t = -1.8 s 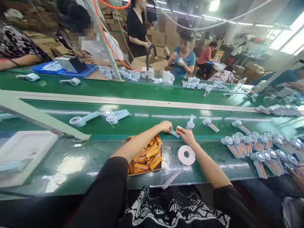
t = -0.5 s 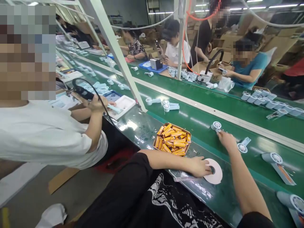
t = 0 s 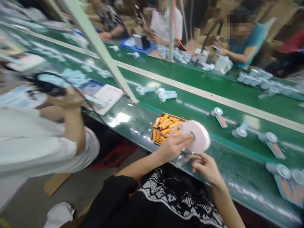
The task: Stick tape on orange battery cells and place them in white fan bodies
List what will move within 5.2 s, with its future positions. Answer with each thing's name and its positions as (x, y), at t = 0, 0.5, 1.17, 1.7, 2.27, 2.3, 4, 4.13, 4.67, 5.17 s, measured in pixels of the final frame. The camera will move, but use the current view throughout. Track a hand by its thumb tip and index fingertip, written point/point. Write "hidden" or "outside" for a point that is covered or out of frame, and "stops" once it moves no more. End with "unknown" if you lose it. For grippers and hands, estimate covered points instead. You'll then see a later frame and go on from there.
white tape roll: (195, 136) (162, 129) (178, 134) (184, 132) (209, 153) (209, 157) (204, 157) stops
white fan body: (240, 130) (240, 130) (240, 130) (240, 130) (240, 130) (240, 130) (219, 128) (214, 127) (221, 129) (220, 131)
orange battery cell: hidden (177, 125) (205, 124) (215, 135) outside outside (234, 132) (224, 130) (227, 130) (229, 133)
left hand: (187, 147)/(195, 143) (160, 139)/(163, 134) (169, 139)/(179, 137) (173, 139)/(188, 137) (207, 162)/(214, 158) (207, 163)/(214, 159) (213, 124)/(211, 126) (213, 122)/(212, 124) (218, 125)/(215, 124) (220, 123)/(220, 123)
right hand: (191, 167)/(189, 163) (177, 130)/(174, 127) (200, 132)/(206, 131) (198, 141)/(201, 129) (271, 160)/(276, 160) (288, 165)/(292, 168) (222, 130)/(224, 126) (218, 130)/(219, 125) (221, 129)/(221, 129) unknown

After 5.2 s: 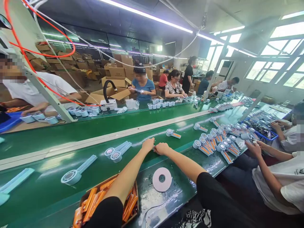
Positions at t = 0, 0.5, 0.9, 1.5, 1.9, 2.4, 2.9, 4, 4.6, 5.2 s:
white tape roll: (162, 179) (163, 176) (138, 177) outside (91, 209) (112, 195) (111, 190) (116, 192) stops
white fan body: (154, 148) (155, 144) (174, 138) stops
white fan body: (121, 153) (121, 153) (121, 153) (121, 153) (121, 153) (121, 153) (121, 153) (121, 153) (149, 149) (152, 150)
orange battery cell: (159, 147) (160, 146) (179, 140) stops
orange battery cell: hidden hidden hidden (98, 183) (79, 177) (89, 176) (93, 177) (154, 147) (162, 141) (155, 146)
left hand: (153, 141)/(154, 141) (160, 178)/(160, 170) (137, 194)/(139, 183) outside/(77, 226) (94, 225)/(96, 211) (107, 211)/(117, 196) (107, 211)/(121, 188) (133, 169)/(134, 163) (142, 152)/(148, 153) (149, 152)/(150, 151)

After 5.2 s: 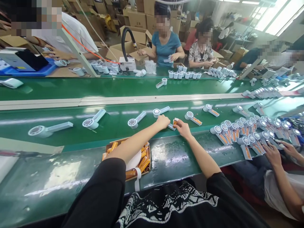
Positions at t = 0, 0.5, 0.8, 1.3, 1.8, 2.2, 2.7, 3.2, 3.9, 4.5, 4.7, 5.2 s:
white tape roll: (134, 160) (134, 160) (134, 160) (134, 160) (122, 158) (105, 164) (72, 168) (107, 160) (126, 151) (123, 157) stops
white fan body: (161, 111) (161, 111) (161, 111) (161, 111) (161, 111) (161, 111) (161, 111) (161, 111) (161, 111) (161, 111) (161, 111) (181, 109)
orange battery cell: (175, 124) (180, 125) (181, 126) (179, 125) (176, 125) stops
orange battery cell: hidden hidden hidden hidden hidden hidden (122, 159) (122, 150) (137, 139) (199, 116) (200, 134) (209, 136)
left hand: (165, 124)/(166, 124) (168, 121)/(168, 122) (170, 120)/(170, 121) (173, 120)/(175, 118) (132, 169)/(133, 154) (117, 168)/(118, 158) (99, 169)/(96, 165) (114, 168)/(120, 160) (140, 155)/(139, 146) (137, 165)/(133, 154) (135, 153)/(133, 144) (183, 116)/(186, 110)
right hand: (174, 125)/(173, 121) (173, 127)/(173, 123) (175, 127)/(173, 123) (173, 126)/(174, 127) (167, 131)/(166, 129) (131, 182)/(136, 179) (136, 167)/(137, 162) (140, 148)/(139, 141) (147, 140)/(150, 130) (197, 118)/(205, 110) (196, 136)/(203, 131) (204, 140)/(211, 138)

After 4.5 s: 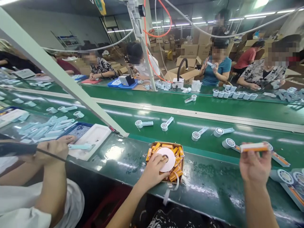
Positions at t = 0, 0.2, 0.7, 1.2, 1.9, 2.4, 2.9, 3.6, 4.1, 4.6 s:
white tape roll: (164, 160) (168, 159) (167, 159) (167, 159) (167, 159) (167, 159) (166, 163) (158, 155) (156, 156) (165, 158)
white fan body: (222, 132) (222, 132) (227, 132) (213, 130) (199, 135) (192, 137) (195, 137) (206, 141) stops
orange battery cell: (255, 148) (248, 173) (254, 181) (258, 180) (199, 140) (195, 141) (201, 143) (210, 146) stops
orange battery cell: hidden hidden hidden hidden hidden hidden hidden hidden (172, 152) (180, 154)
left hand: (169, 173)/(168, 161) (171, 160)/(171, 152) (225, 141)/(229, 135) (201, 134)/(207, 133) unknown
right hand: (249, 149)/(263, 143) (242, 172)/(255, 170) (257, 184)/(271, 188) (256, 181)/(268, 181) (199, 142)/(197, 140) (195, 143)/(195, 141) (197, 143)/(196, 142) (169, 200)/(173, 203) (174, 159)/(172, 158) (179, 158)/(176, 151)

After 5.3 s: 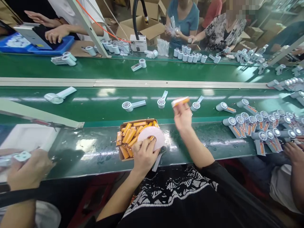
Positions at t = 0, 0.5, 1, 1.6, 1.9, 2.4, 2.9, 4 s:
white tape roll: (151, 139) (148, 135) (148, 135) (148, 135) (148, 135) (149, 134) (136, 138) (137, 134)
white fan body: (162, 100) (167, 98) (169, 109) (173, 109) (171, 108) (171, 107) (170, 109) (170, 109)
orange battery cell: (181, 102) (209, 114) (187, 108) (175, 108) (176, 109) (176, 110) (175, 112) (175, 112)
left hand: (158, 143)/(154, 137) (172, 108)/(165, 104) (163, 112)/(163, 112) (171, 107)/(169, 105) (171, 110)/(169, 105) (153, 145)/(154, 131) (134, 145)/(139, 138) (132, 141)/(140, 134)
right hand: (180, 103)/(181, 101) (204, 117)/(204, 113) (181, 113)/(184, 107) (176, 112)/(174, 111) (173, 111)/(173, 110) (180, 111)/(176, 110) (150, 170)/(156, 171) (150, 130)/(146, 123)

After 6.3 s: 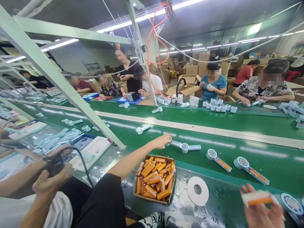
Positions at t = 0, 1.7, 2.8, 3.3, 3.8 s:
white tape roll: (198, 191) (194, 190) hidden hidden (148, 175)
white fan body: (173, 142) (181, 151) stops
left hand: (166, 146)/(171, 145) (181, 172)/(184, 169) unknown

